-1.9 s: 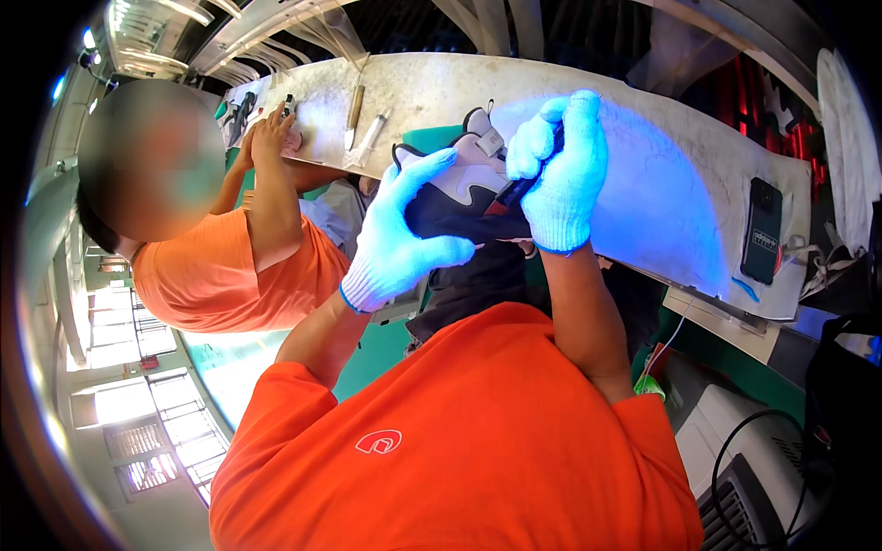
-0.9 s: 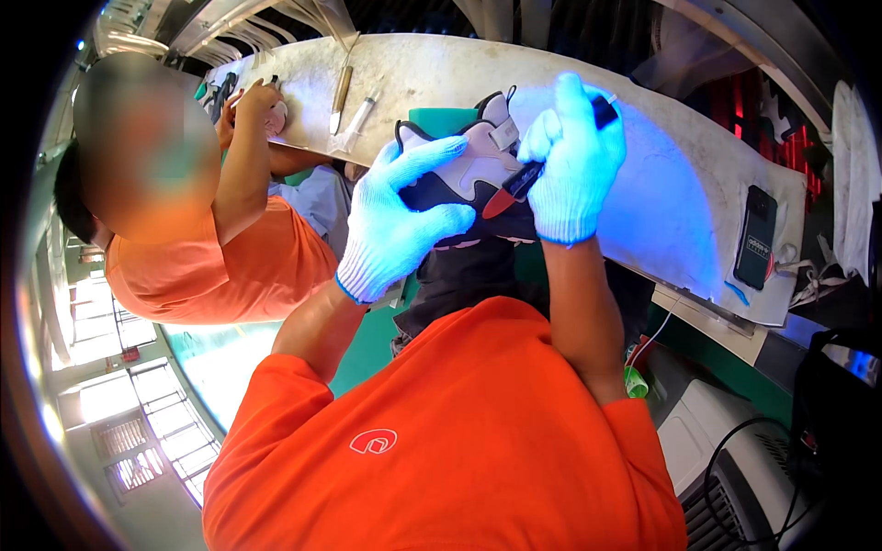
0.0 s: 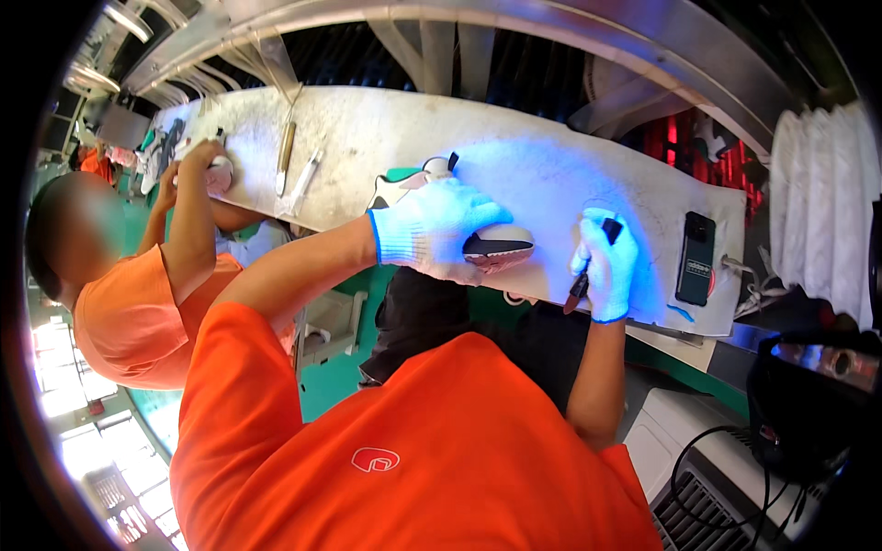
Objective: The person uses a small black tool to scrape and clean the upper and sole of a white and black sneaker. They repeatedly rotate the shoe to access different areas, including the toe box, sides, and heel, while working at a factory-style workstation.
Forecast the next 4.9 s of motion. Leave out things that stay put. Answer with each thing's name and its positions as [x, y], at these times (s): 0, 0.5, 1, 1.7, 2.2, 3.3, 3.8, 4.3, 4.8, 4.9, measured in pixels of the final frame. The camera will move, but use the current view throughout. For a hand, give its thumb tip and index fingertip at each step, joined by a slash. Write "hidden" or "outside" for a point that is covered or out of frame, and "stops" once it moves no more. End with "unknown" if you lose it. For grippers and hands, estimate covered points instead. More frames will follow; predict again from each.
white and black sneaker: [469, 227] [501, 230] [517, 229] [523, 232] [522, 224] [524, 236] [518, 237] [516, 239] stops
small black scraping tool: [587, 271] [607, 235] [593, 238] [587, 224] [571, 227] [584, 265] [585, 289] [560, 284] [563, 289] [560, 293]
left hand: [476, 272]/[502, 223] [433, 247]/[445, 198] [498, 272]/[533, 173] [509, 269]/[540, 176] [525, 273]/[547, 173] [516, 279]/[541, 217] [505, 281]/[542, 214] [499, 286]/[533, 221] [501, 283]/[539, 230] [500, 281]/[537, 231]
right hand: [585, 220]/[587, 213] [578, 193]/[577, 190] [554, 183]/[564, 195] [656, 168]/[618, 170] [661, 188]/[611, 187] [536, 283]/[601, 207] [590, 237]/[582, 243] [595, 217]/[577, 236] [572, 222]/[560, 229] [581, 219]/[569, 224]

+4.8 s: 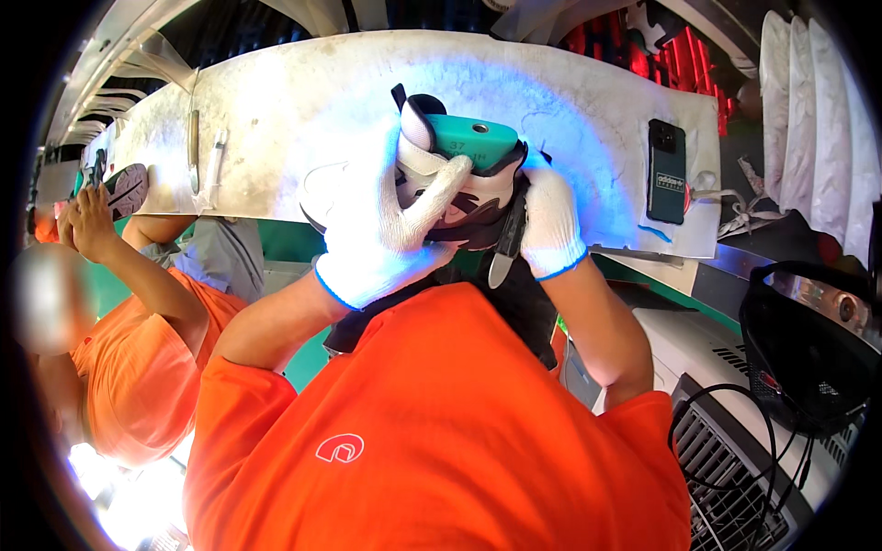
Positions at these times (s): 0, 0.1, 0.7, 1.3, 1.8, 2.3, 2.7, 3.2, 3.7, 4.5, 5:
white and black sneaker: [444, 182] [442, 184] [444, 189] [444, 163] [438, 167] [444, 169] [434, 185] [421, 201] [410, 235] [405, 232] [406, 222]
small black scraping tool: [513, 227] [506, 233] [492, 235] [484, 213] [444, 189] [555, 213] [546, 240] [520, 244] [508, 221] [498, 201] [470, 204]
left hand: [436, 235]/[467, 168] [436, 233]/[464, 170] [442, 213]/[477, 171] [449, 223]/[424, 88] [435, 230]/[422, 102] [434, 222]/[383, 88] [438, 247]/[365, 114] [428, 251]/[405, 160] [403, 272]/[398, 226] [406, 265]/[399, 217] [402, 268]/[389, 225]
right hand: [512, 150]/[499, 158] [523, 145]/[509, 152] [557, 157]/[543, 169] [539, 113]/[530, 96] [490, 120]/[501, 103] [577, 130]/[553, 148] [532, 147]/[512, 178] [508, 151]/[485, 164] [463, 176]/[460, 184] [423, 169]/[418, 178] [384, 169]/[391, 162]

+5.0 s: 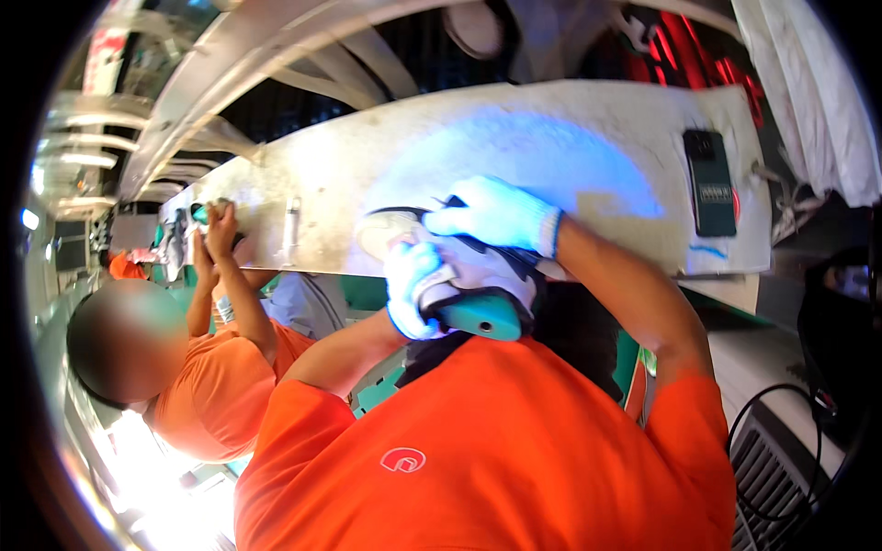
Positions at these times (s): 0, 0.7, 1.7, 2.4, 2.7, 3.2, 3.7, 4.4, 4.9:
white and black sneaker: [462, 269] [478, 195] [467, 199] [470, 286] [467, 276] [479, 175] [490, 173] [476, 168] [477, 170]
small black scraping tool: [507, 248] [548, 190] [548, 190] [548, 190] [548, 190] [548, 190] [572, 193] [561, 240] [554, 235]
left hand: [463, 311]/[445, 273] [383, 193]/[342, 141] [383, 186]/[373, 168] [424, 290]/[391, 226] [399, 265]/[381, 217] [447, 214]/[431, 177] [468, 222]/[443, 142] [451, 215]/[429, 141] [452, 220]/[428, 146]
right hand: [434, 224]/[444, 216] [518, 185]/[523, 139] [518, 187]/[524, 147] [527, 296]/[531, 242] [518, 299]/[524, 239] [547, 146]/[575, 116] [566, 188]/[593, 155] [550, 234]/[551, 229] [554, 234]/[555, 231]

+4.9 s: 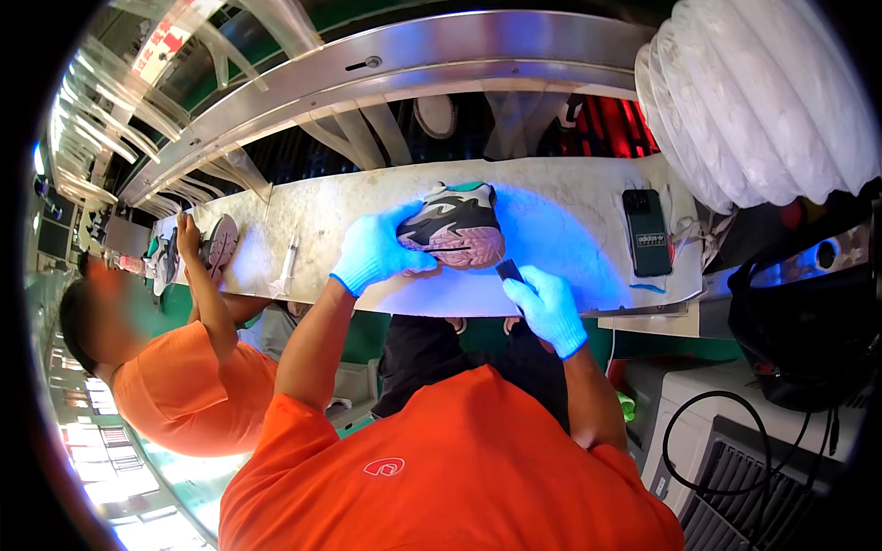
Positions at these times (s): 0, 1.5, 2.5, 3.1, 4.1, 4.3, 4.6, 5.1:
small black scraping tool: [510, 275] [577, 264] stops
soleless sneaker upper on green last: hidden hidden [529, 178] [418, 260] [407, 279] [410, 271] [425, 262] [454, 297]
black and pink shoe sole: hidden outside outside outside [503, 273] [503, 269] [506, 338] [485, 368]
left hand: [429, 265]/[415, 205] [404, 268]/[384, 248] [400, 270]/[376, 241] [444, 296]/[399, 254] [428, 359]/[405, 313] [411, 326]/[416, 308] [440, 305]/[432, 253] [461, 342]/[456, 340]
right hand: [512, 280]/[514, 279] [329, 7]/outside [570, 178]/[566, 166] outside [508, 353]/[523, 318] [523, 331]/[525, 303] [511, 350]/[521, 326] [510, 351]/[511, 317]

